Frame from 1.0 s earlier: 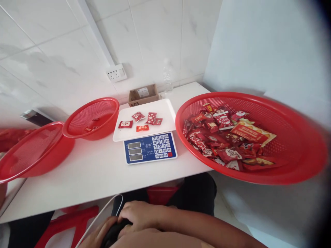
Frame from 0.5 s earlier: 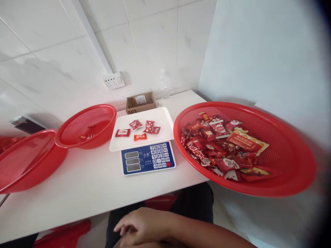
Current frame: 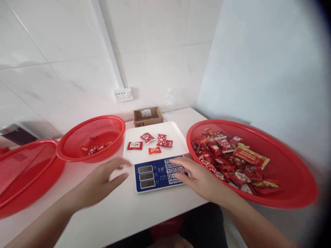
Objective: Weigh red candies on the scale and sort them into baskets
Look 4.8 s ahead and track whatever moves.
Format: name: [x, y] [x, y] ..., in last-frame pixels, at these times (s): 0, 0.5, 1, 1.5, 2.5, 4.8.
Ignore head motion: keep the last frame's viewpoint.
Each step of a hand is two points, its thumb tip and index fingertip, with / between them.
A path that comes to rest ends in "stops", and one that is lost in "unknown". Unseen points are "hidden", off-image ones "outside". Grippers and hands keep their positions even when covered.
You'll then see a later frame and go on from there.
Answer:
red plastic basket: [25, 176] [25, 176] [25, 176] [25, 176] [82, 144] [88, 140]
handful of small red candies: [151, 143] [150, 141] [148, 143] [153, 134] [145, 135] [88, 144]
right hand: [176, 175]/[169, 162] [158, 142]/[153, 139] [151, 150]/[148, 135] [163, 138]/[160, 128] [148, 137]/[148, 135] [223, 163]/[216, 147]

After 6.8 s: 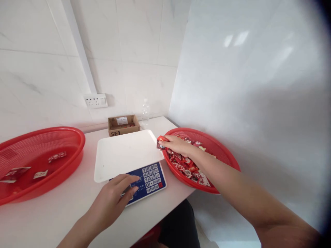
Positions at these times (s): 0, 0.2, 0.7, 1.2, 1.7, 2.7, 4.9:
bunch of three red candies: [162, 143] [139, 147] [130, 150] stops
large red and yellow packet: hidden [205, 156] [202, 150] [200, 145] [199, 141] [198, 134] [129, 157]
left hand: [134, 186]/[139, 180] [132, 189]/[137, 182] [125, 191]/[129, 184] [135, 189]/[138, 182] [135, 190]/[139, 182] [135, 193]/[139, 184] [89, 190]/[89, 186]
right hand: [159, 142]/[159, 145] [135, 145]/[136, 147] [174, 140]/[172, 136] unknown

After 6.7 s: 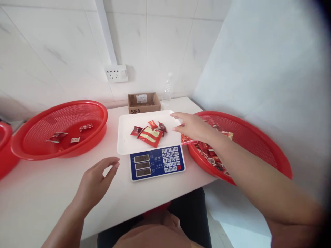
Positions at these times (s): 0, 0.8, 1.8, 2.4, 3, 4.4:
bunch of three red candies: [150, 128] [150, 128] [150, 128] [157, 133] [159, 133] [155, 129]
large red and yellow packet: [150, 136] [150, 136] [142, 136] [147, 139] [148, 136] [147, 134]
small red candy packet: [185, 137] [159, 124] stops
left hand: [117, 165]/[117, 162] [126, 156]/[127, 155] [149, 136]/[147, 120] [167, 137]/[166, 126] [165, 138]/[165, 126] [111, 123]/[103, 114]
right hand: [174, 128]/[170, 116] [208, 171]/[205, 158] stops

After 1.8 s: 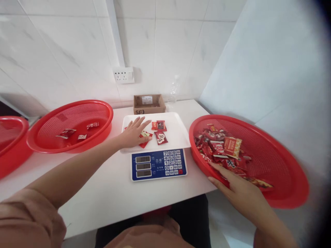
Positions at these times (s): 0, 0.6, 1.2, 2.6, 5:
left hand: [151, 137]/[150, 122] [170, 140]/[169, 128] [168, 140]/[169, 128] [116, 123]/[109, 114] unknown

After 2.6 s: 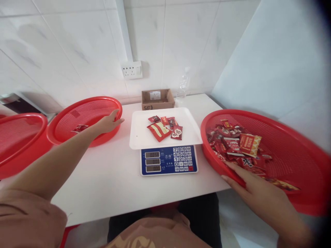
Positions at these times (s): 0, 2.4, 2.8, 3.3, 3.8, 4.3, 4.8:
red plastic basket: [85, 121] hidden [27, 135] stops
red plastic basket: [21, 141] [21, 141] [67, 122] [97, 110] [100, 112] stops
bunch of three red candies: [168, 127] [168, 127] [168, 127] [168, 127] [172, 129] [175, 128] [144, 103]
large red and yellow packet: [159, 130] [159, 130] [159, 130] [159, 130] [161, 132] [166, 134] [142, 111]

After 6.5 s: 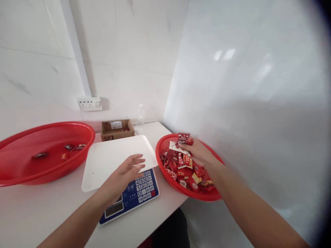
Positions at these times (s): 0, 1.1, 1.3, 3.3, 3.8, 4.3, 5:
handful of red and white candy packets: [182, 143] [123, 154] [123, 156] [118, 158] stops
left hand: [140, 161]/[144, 156] [103, 150]/[99, 137] [99, 148]/[95, 136] [100, 192]/[104, 182] [102, 195]/[107, 185] [100, 198]/[106, 188] [107, 198]/[112, 187]
right hand: [177, 145]/[176, 140] [138, 149]/[139, 143] [137, 148]/[139, 147] [184, 186]/[177, 182] [185, 182]/[184, 186] unknown

